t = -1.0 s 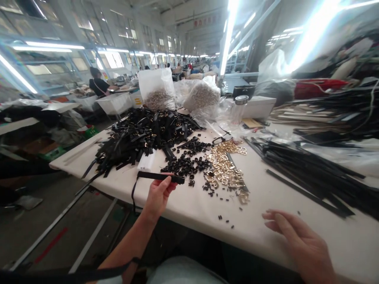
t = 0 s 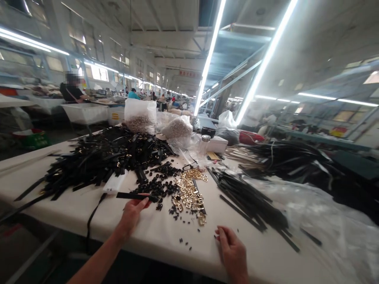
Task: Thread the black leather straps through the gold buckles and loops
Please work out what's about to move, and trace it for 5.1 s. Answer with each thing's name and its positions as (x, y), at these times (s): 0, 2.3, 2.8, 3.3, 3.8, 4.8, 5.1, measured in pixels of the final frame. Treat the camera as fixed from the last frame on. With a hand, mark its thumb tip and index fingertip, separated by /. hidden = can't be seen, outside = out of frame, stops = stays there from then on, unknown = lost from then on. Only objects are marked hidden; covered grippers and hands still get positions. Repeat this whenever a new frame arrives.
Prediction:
black leather strap: (199, 194) (199, 194) (194, 188) (192, 186) (197, 190) (207, 187) (204, 189)
left hand: (150, 198)/(149, 195) (138, 163)/(138, 164) (191, 182)/(189, 178) (187, 178)/(184, 172) (189, 180)/(186, 177) (198, 195)/(195, 197) (195, 191)/(192, 190)
right hand: (220, 229)/(218, 228) (220, 230)/(217, 226) (196, 198)/(199, 198) (203, 195)/(202, 193) (198, 194)/(199, 192) (214, 181)/(210, 180) (201, 191)/(199, 186)

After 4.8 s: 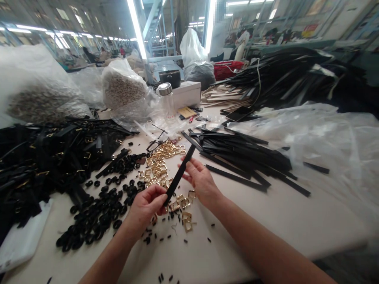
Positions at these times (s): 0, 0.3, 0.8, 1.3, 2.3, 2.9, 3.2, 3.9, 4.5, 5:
black leather strap: (179, 174) (176, 179) (179, 185) (180, 188) (186, 184) (189, 184) (195, 181) (195, 182) (194, 183) (189, 185)
small black loop: hidden hidden hidden hidden hidden hidden hidden (140, 180) (167, 181) (168, 186)
left hand: (169, 195)/(167, 196) (162, 190)/(160, 188) (159, 189)/(157, 178) (166, 195)/(168, 191) (165, 188)/(161, 188) (139, 181)/(139, 179) (127, 201)/(126, 200) (142, 182)/(136, 186) (164, 181)/(160, 181) (168, 187)/(165, 185)
right hand: (188, 160)/(184, 156) (172, 187)/(168, 178) (169, 192)/(171, 188) (168, 192)/(173, 193) (166, 191)/(167, 184) (171, 186)/(175, 189) (174, 181)/(179, 184) (173, 182)/(175, 184) (172, 182)/(174, 185) (171, 186)/(169, 184)

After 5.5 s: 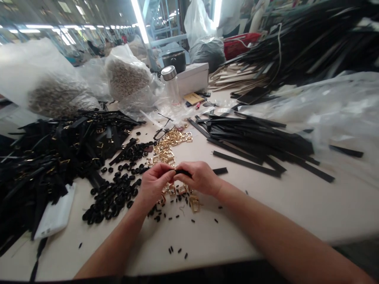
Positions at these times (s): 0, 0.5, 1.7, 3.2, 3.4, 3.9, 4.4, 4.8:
black leather strap: (197, 172) (201, 159) (191, 176) (185, 174) (184, 173) (183, 176) (177, 173) (180, 170)
gold buckle: hidden (192, 198) (162, 172) (173, 173) (172, 170) (173, 172) (172, 170) (176, 170)
left hand: (176, 172)/(172, 172) (191, 202)/(190, 195) (161, 162)/(160, 164) (170, 172)/(169, 172) (170, 170)/(164, 160) (171, 172)/(165, 169) (171, 174)/(165, 168) (168, 172)/(171, 170)
right hand: (174, 177)/(176, 174) (189, 156)/(190, 159) (177, 178)/(183, 182) (178, 177)/(178, 178) (178, 175)/(178, 177) (175, 180)/(179, 181) (173, 176)/(176, 176) (178, 172)/(181, 174)

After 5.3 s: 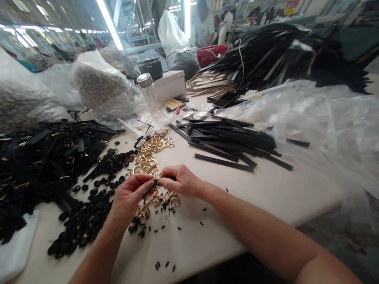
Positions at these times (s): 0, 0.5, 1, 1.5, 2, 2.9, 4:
black leather strap: (163, 180) (162, 169) (158, 160) (160, 146) (156, 152) (153, 154) (149, 159)
small black loop: hidden (158, 173) (157, 168) (165, 159) (162, 163) (162, 164) (158, 170)
left hand: (152, 183)/(150, 179) (151, 183)/(150, 185) (156, 179)/(156, 178) (166, 193)/(165, 193) (155, 179)/(154, 179) (119, 178)/(119, 178) (120, 174)/(119, 172)
right hand: (159, 182)/(163, 187) (161, 175)/(161, 171) (154, 177)/(151, 178) (163, 165)/(165, 169) (161, 168)/(166, 171) (163, 169)/(167, 173) (160, 176)/(166, 179)

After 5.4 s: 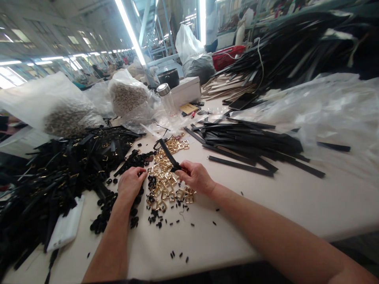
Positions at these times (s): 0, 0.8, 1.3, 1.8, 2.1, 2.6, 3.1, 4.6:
black leather strap: (169, 157) (168, 158) (168, 158) (168, 157) (167, 158) (163, 159) (162, 165) (161, 163)
small black loop: hidden (148, 175) (167, 173) (168, 173) (168, 173) (169, 172) (173, 175) (175, 175)
left hand: (145, 173)/(146, 173) (147, 176)/(148, 175) (167, 175)/(165, 171) (168, 174)/(165, 171) (168, 174)/(163, 173) (167, 173)/(165, 174) (172, 179)/(170, 173) (174, 180)/(173, 175)
right hand: (176, 172)/(182, 176) (175, 174)/(181, 177) (174, 175)/(179, 177) (174, 173)/(179, 176) (173, 175)/(178, 177) (174, 175)/(177, 178) (175, 178)/(179, 180) (178, 177)/(175, 180)

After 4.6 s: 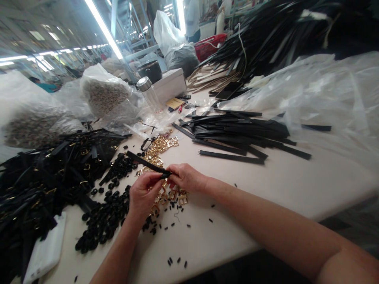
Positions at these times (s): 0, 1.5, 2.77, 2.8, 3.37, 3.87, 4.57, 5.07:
black leather strap: (149, 165) (136, 183) (152, 172) (152, 173) (113, 174) hidden hidden hidden
black leather strap: (231, 157) (231, 157) (231, 157) (231, 157) (231, 157) (231, 157) (186, 167) (170, 182)
left hand: (164, 181)/(163, 176) (157, 182)/(158, 176) (163, 174)/(167, 170) (162, 173)/(167, 169) (120, 170)/(130, 170) outside (160, 187)/(159, 174) (152, 184)/(154, 172)
right hand: (169, 177)/(166, 181) (167, 182)/(166, 185) (166, 176)/(168, 183) (165, 176)/(167, 182) (170, 165)/(169, 159) (204, 136)/(205, 138) (179, 163)/(178, 167) (171, 188)/(170, 181)

